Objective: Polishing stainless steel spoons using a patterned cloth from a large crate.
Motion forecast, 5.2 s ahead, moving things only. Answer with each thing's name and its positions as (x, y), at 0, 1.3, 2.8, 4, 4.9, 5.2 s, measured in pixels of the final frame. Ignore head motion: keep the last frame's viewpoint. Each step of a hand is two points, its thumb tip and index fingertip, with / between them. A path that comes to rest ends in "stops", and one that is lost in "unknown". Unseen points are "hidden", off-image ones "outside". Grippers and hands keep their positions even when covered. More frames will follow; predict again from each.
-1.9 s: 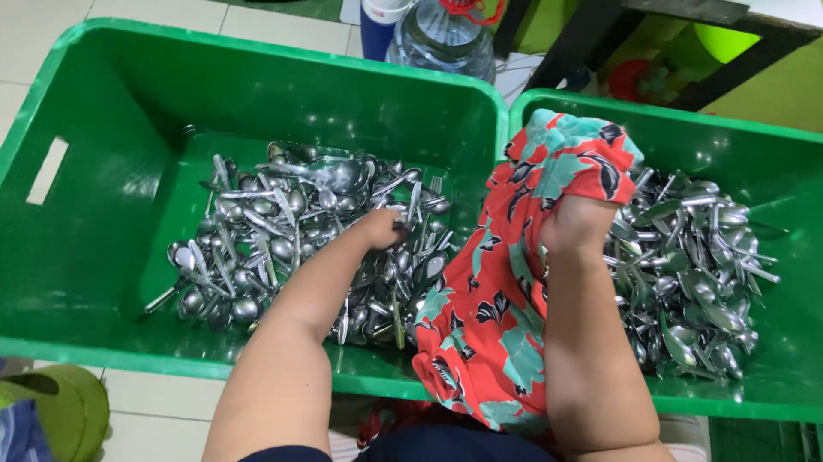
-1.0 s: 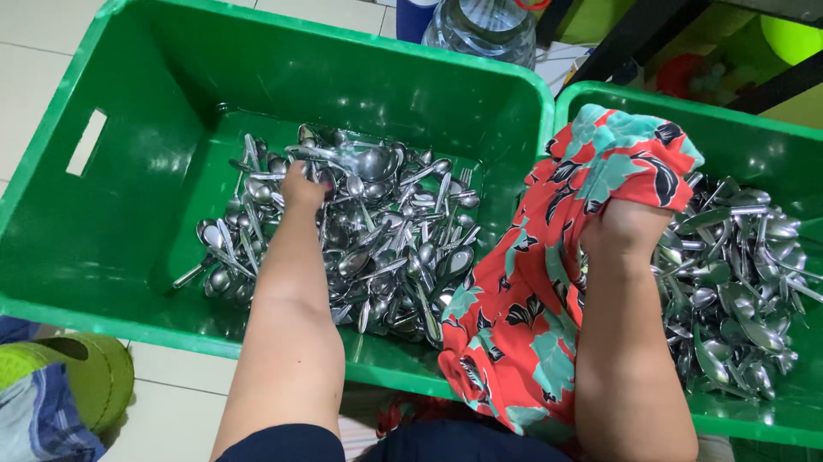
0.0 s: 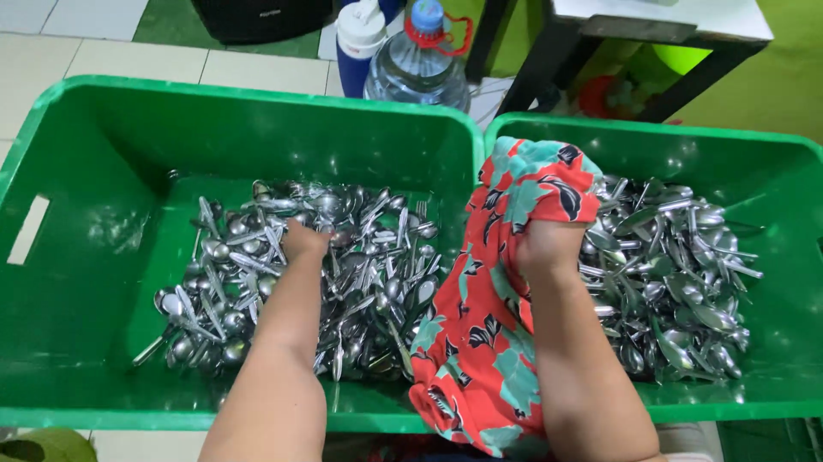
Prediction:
left hand: (325, 230)/(291, 224) (276, 209)/(281, 212) (349, 262)/(347, 246) (353, 259)/(367, 242) (353, 253)/(358, 248) (360, 249)/(365, 249)
right hand: (540, 166)/(535, 177) (536, 174)/(548, 187) (537, 180)/(546, 190) (540, 159)/(528, 190) (535, 173)/(553, 189) (532, 178)/(548, 191)

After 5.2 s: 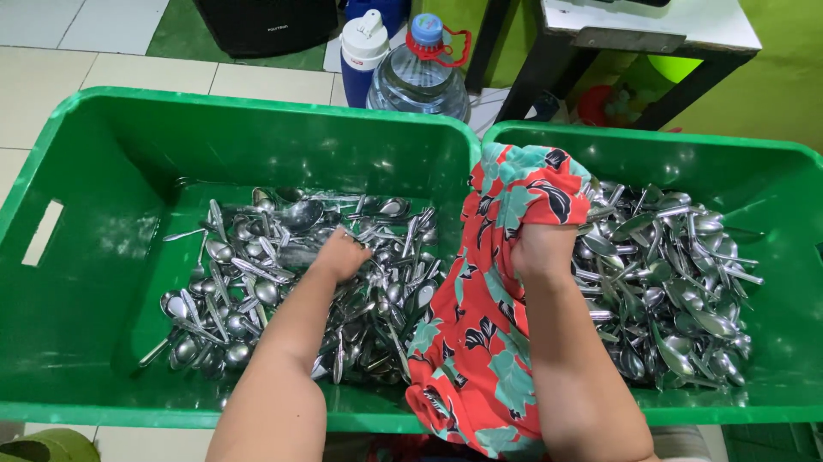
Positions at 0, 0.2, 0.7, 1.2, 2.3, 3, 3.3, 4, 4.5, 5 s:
red floral cloth: (487, 287) (483, 286) (486, 287) (483, 292) (477, 315) (477, 314) (477, 322) (463, 335) (465, 342) (471, 330)
bunch of steel spoons: hidden hidden hidden (352, 228) (362, 202) (381, 200) (391, 217) (414, 222) (418, 227) (445, 218)
left hand: (359, 257)/(363, 257) (358, 265)/(379, 260) (359, 282)/(368, 259) (345, 234)/(356, 216) (391, 177)/(364, 174) (410, 185)/(393, 183) (378, 191)/(394, 187) (390, 226)/(402, 164) (395, 216)/(395, 160) (458, 263)/(449, 253)
right hand: (524, 185)/(539, 197) (522, 183)/(536, 192) (522, 183)/(530, 198) (520, 180)/(523, 202) (524, 169)/(513, 207) (483, 194)/(503, 181) (446, 223)/(481, 176) (408, 257)/(418, 226) (410, 249)/(428, 229) (457, 224)/(454, 187)

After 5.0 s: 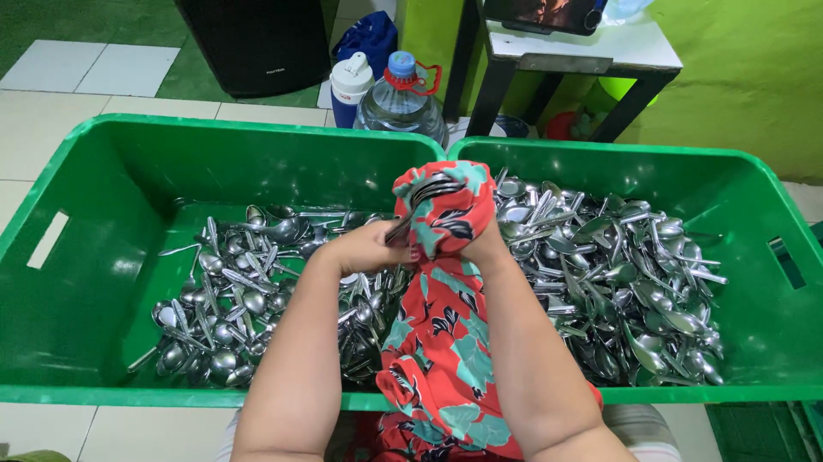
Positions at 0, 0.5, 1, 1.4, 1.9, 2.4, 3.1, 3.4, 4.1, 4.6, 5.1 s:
red floral cloth: (440, 305) (453, 298) (457, 291) (466, 285) (451, 292) (451, 300) (454, 300) (461, 295) (446, 301) (441, 307) (455, 298)
bunch of steel spoons: (414, 212) (436, 199) (420, 172) (405, 167) (428, 176) (414, 170) (421, 174) (423, 175) (421, 179) (403, 172) (397, 167)
steel spoon: hidden hidden hidden hidden hidden hidden hidden (449, 209) (455, 185) (459, 165) (500, 159)
left hand: (429, 253)/(421, 247) (431, 230)/(436, 243) (420, 204)/(433, 210) (419, 199)/(418, 200) (424, 222)/(424, 204) (434, 216)/(431, 216) (436, 213)/(431, 217) (436, 217)/(434, 221) (435, 216)/(433, 223) (420, 203)/(419, 204) (431, 205)/(422, 209)
right hand: (422, 213)/(419, 183) (444, 200)/(443, 175) (460, 185)/(461, 166) (471, 169)/(473, 155) (458, 173)/(460, 165) (469, 165)/(469, 163) (483, 166)/(480, 171) (498, 168)/(492, 175) (469, 167)/(459, 174) (427, 182)/(436, 215) (487, 167)/(471, 168)

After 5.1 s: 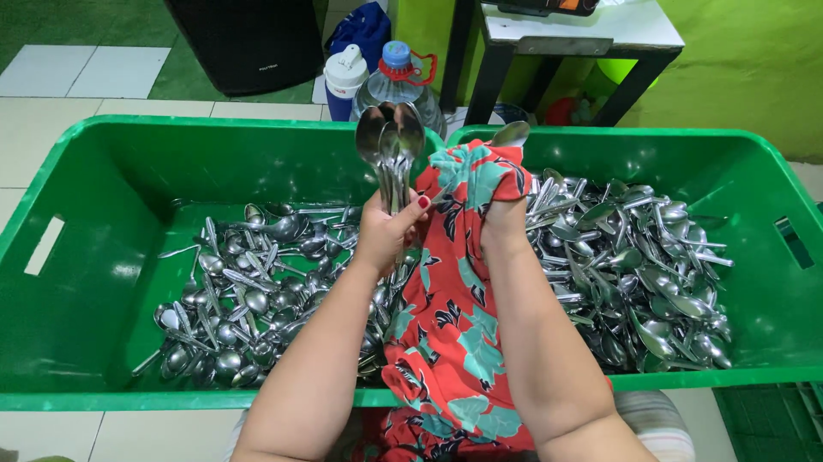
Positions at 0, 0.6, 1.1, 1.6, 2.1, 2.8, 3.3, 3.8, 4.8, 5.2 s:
bunch of steel spoons: (391, 159) (377, 157) (378, 153) (392, 159) (395, 160) (391, 159) (390, 161) (397, 164) (371, 156) (367, 151)
steel spoon: hidden hidden hidden hidden hidden (436, 194) (432, 191) (455, 161) (476, 140) (483, 122)
left hand: (427, 197)/(418, 201) (425, 187)/(405, 191) (388, 181)/(403, 186) (416, 191)/(407, 192) (421, 202)/(414, 202) (422, 199)/(412, 202) (424, 197)/(415, 202) (419, 200)/(414, 202) (418, 188)/(398, 187) (375, 174)/(389, 172)
right hand: (482, 157)/(466, 157) (445, 161)/(435, 176) (468, 158)/(451, 161) (486, 161)/(469, 151) (485, 169)/(459, 170) (484, 151)/(469, 163) (463, 157)/(455, 176) (447, 160)/(444, 190) (458, 170)/(451, 171) (460, 170)/(454, 172)

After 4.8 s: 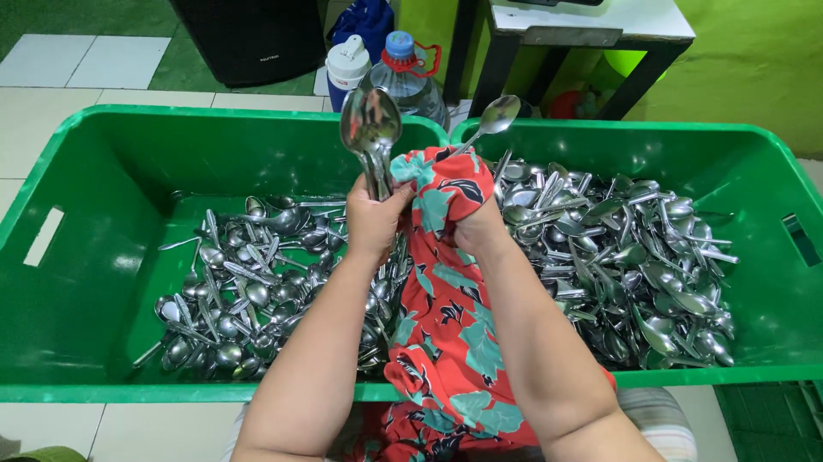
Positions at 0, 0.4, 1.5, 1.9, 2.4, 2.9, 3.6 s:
red floral cloth: (442, 293) (442, 291) (445, 281) (445, 280) (444, 279) (445, 283) (456, 282)
bunch of steel spoons: (373, 148) (369, 142) (381, 150) (366, 148) (386, 155) (400, 158) (403, 163)
steel spoon: (480, 132) (487, 114) hidden hidden hidden hidden hidden
steel spoon: hidden hidden hidden hidden (429, 155) (422, 153) (438, 193)
left hand: (420, 181)/(401, 180) (377, 166)/(392, 164) (398, 173)/(399, 171) (379, 172)/(379, 166) (409, 180)/(403, 176) (422, 194)/(414, 186) (419, 199)/(410, 194)
right hand: (461, 162)/(455, 164) (464, 163)/(457, 164) (466, 157)/(461, 156) (467, 157)/(462, 155) (469, 155)/(465, 152) (472, 157)/(470, 153) (483, 148)/(482, 142)

